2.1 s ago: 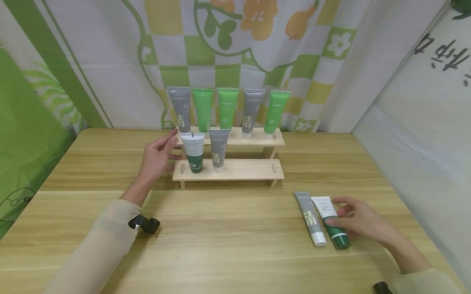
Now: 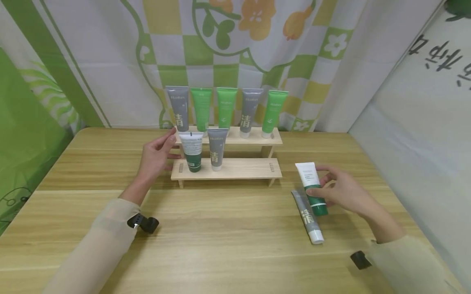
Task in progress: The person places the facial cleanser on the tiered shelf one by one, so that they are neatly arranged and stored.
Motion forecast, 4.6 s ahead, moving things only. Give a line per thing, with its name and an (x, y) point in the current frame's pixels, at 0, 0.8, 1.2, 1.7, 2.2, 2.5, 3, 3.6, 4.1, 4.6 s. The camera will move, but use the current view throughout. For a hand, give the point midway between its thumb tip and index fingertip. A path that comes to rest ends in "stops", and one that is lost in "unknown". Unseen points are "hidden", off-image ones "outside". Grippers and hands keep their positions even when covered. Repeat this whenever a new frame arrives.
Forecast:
white and dark green cleanser tube: (312, 189) (266, 154) (251, 148) (243, 149) stops
right hand: (313, 178) (271, 148) (256, 144) (249, 145) (249, 147) (248, 147) (248, 149) (271, 159) (296, 180) (312, 199)

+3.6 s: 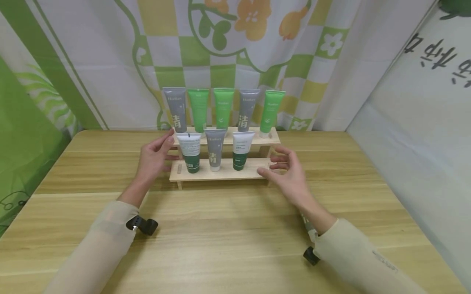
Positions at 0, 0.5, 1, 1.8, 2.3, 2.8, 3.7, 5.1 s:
gray cleanser tube with white cap: (307, 222) (307, 222) (307, 222) (306, 215) (306, 215) (307, 209) (292, 173) (266, 147)
right hand: (269, 159) (295, 179) (311, 198) (307, 207) (306, 207) (308, 200) (295, 167) (271, 145)

